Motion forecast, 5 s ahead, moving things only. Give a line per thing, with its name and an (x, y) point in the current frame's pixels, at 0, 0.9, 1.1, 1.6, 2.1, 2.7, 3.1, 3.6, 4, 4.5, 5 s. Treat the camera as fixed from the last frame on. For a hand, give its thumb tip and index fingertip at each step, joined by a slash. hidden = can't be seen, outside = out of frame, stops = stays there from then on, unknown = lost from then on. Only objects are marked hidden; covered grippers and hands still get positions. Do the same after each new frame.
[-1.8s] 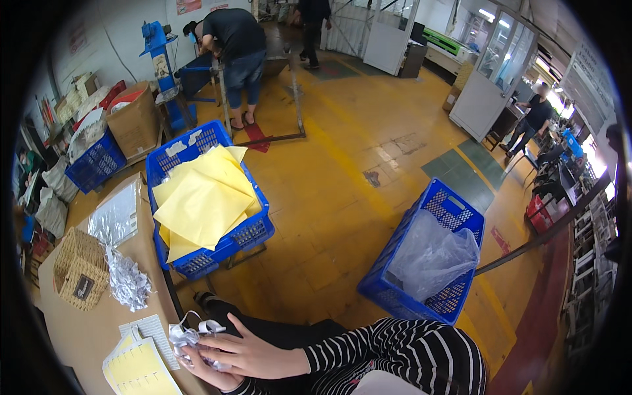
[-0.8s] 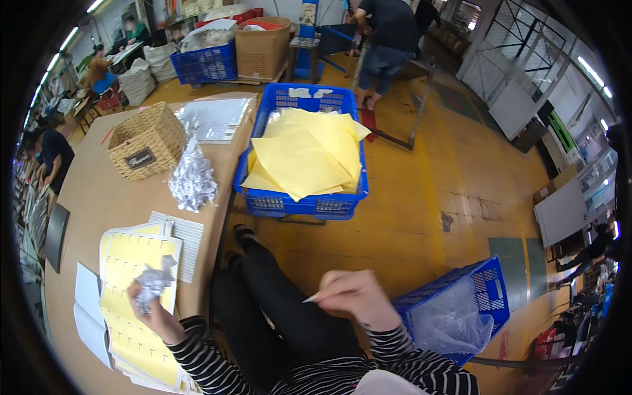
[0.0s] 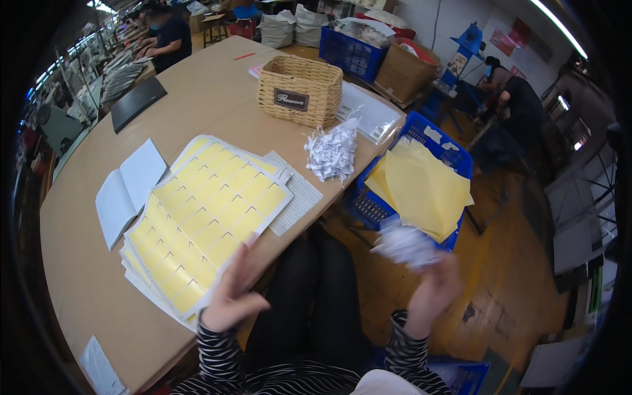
crumpled wad of white paper strips: (406, 245) (334, 147) (336, 149) (347, 154) hidden hidden hidden hidden hidden hidden hidden
tiny white paper scrap: hidden hidden (228, 266) (243, 266) (296, 282) (313, 282) (314, 286) (347, 159) hidden hidden hidden
left hand: (265, 304)/(237, 242) (207, 283)/(199, 270) (220, 277)/(217, 255) (234, 272)/(236, 254) (283, 282)/(281, 257) (299, 288)/(291, 257) (284, 286)/(273, 253) (225, 283)/(228, 262) (219, 283)/(224, 268) (212, 281)/(220, 271) (160, 253)/(152, 240)
right hand: (430, 257)/(433, 245) (336, 159)/(347, 145) (342, 166)/(361, 147) (363, 190)/(367, 184) (305, 283)/(301, 271) (319, 283)/(321, 280) (321, 285)/(324, 282) (347, 164)/(350, 161) (353, 171)/(351, 172) (353, 167)/(359, 164) (420, 241)/(415, 239)

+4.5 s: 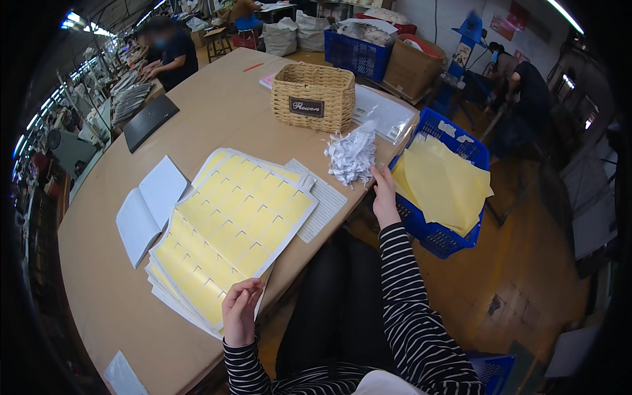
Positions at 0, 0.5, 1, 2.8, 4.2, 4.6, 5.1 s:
yellow sticker backing sheet: (230, 232) (230, 232) (212, 249) (370, 280) (354, 290) (351, 295) (353, 295)
left hand: (244, 292)/(251, 281) (188, 267)/(179, 255) (153, 282)/(158, 281) (345, 296)/(357, 299) (334, 304)/(340, 303) (331, 304)/(335, 308) (331, 306)/(338, 304)
right hand: (374, 169)/(379, 165) (444, 236)/(439, 235) (445, 254)/(444, 250) (356, 296)/(356, 291) (340, 307)/(338, 303) (343, 304)/(335, 306) (345, 297)/(332, 302)

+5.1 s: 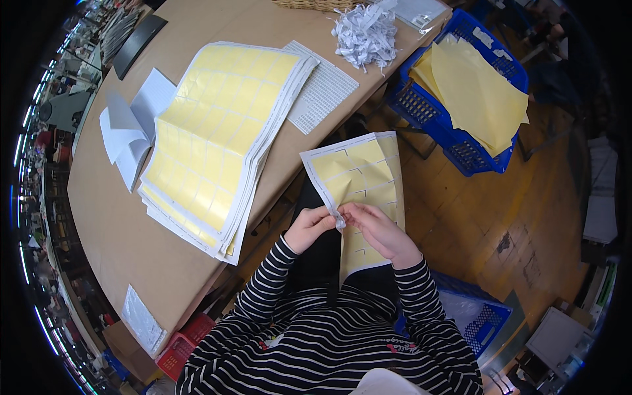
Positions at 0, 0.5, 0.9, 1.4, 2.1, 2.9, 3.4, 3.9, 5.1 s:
yellow sticker backing sheet: (361, 202) (358, 202) (363, 209) (357, 210) (387, 213) (380, 195) (382, 191) (353, 191) (379, 205)
bunch of white sticker edge strips: hidden (356, 207) (363, 187) (446, 158) (498, 222) (527, 208) (390, 201) (367, 197) (502, 246)
left hand: (333, 215)/(342, 212) (322, 209)/(326, 194) (346, 221)/(341, 183) (313, 199)/(318, 187) (332, 182)/(339, 175) (312, 179)/(319, 173) (327, 170)/(332, 168) (316, 185)/(319, 180) (317, 179)/(319, 175)
right hand: (350, 205)/(334, 210) (360, 212)/(360, 203) (351, 201)/(347, 189) (478, 173)/(473, 158) (510, 237)/(528, 213) (555, 249)/(562, 241) (334, 227)/(324, 209) (328, 229)/(320, 203) (507, 247)/(522, 230)

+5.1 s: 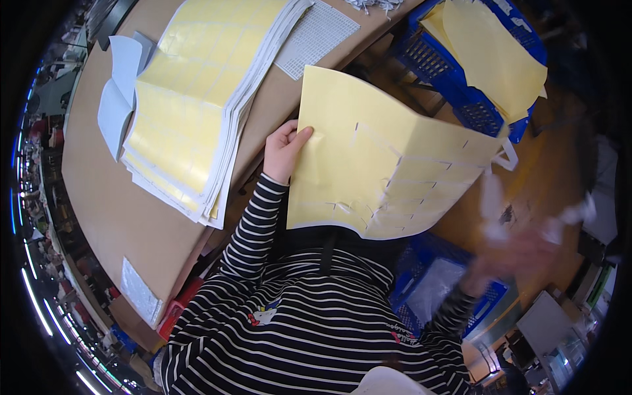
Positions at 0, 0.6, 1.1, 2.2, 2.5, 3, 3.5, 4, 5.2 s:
yellow sticker backing sheet: (380, 163) (353, 155) (362, 152) (364, 147) (382, 156) (364, 152) (362, 154) (349, 162) (376, 182)
bunch of white sticker edge strips: (513, 225) (326, 208) (333, 193) (479, 200) (562, 256) (304, 202) (310, 201) (487, 224) (530, 172)
left hand: (311, 131)/(313, 126) (301, 146)/(300, 129) (307, 204)/(310, 198) (300, 187)/(305, 191) (303, 184)/(306, 190) (303, 183)/(307, 189) (303, 181)/(309, 187) (280, 176)/(285, 179) (280, 203)/(280, 206)
right hand: (519, 228)/(536, 212) (328, 219)/(318, 202) (326, 208)/(313, 196) (503, 202)/(506, 193) (569, 256)/(577, 260) (317, 218)/(299, 210) (318, 218)/(306, 212) (506, 219)/(496, 215) (483, 190)/(479, 158)

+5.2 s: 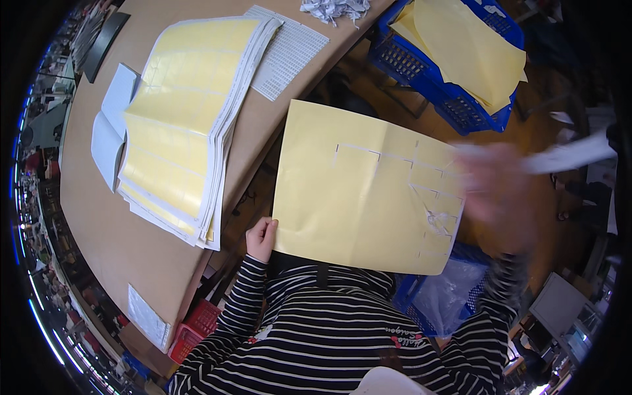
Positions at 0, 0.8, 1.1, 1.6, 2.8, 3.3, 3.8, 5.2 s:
yellow sticker backing sheet: (365, 190) (351, 204) (361, 209) (356, 206) (355, 208) (346, 209) (347, 199) (355, 184)
bunch of white sticker edge strips: (513, 160) (411, 148) (531, 193) (597, 206) (566, 219) (604, 233) (361, 116) (496, 140)
left hand: (273, 220)/(274, 223) (303, 154)/(292, 141) (278, 175)/(273, 165) (256, 198)/(252, 190) (319, 206)/(316, 172) (311, 206)/(316, 173) (322, 179)/(323, 147) (341, 83)/(343, 74)
right hand: (468, 185)/(458, 155) (390, 181)/(393, 176) (559, 203)/(557, 199) (596, 237)/(607, 224) (564, 218)/(570, 224) (605, 239)/(611, 239) (361, 139)/(369, 113) (477, 140)/(496, 137)

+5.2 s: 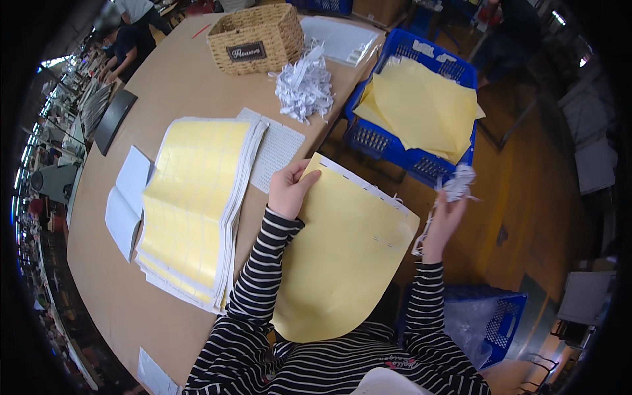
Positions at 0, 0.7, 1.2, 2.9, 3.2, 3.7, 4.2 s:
yellow sticker backing sheet: (341, 252) (359, 246) (357, 256) (320, 267) (307, 249) (292, 257) (283, 241)
bunch of white sticker edge strips: (457, 185) (494, 144) (396, 146) (428, 156) (530, 195) (365, 197) (343, 158)
left hand: (318, 173)/(319, 164) (313, 167)/(323, 158) (310, 194)/(334, 178) (287, 250)/(327, 208) (239, 249)/(277, 200) (255, 224)/(264, 204) (239, 214)/(247, 195)
right hand: (439, 190)/(458, 181) (480, 149)/(497, 140) (366, 186)/(408, 151) (411, 168)/(438, 142) (521, 195)/(531, 189) (356, 225)/(376, 187) (322, 171)/(346, 150)

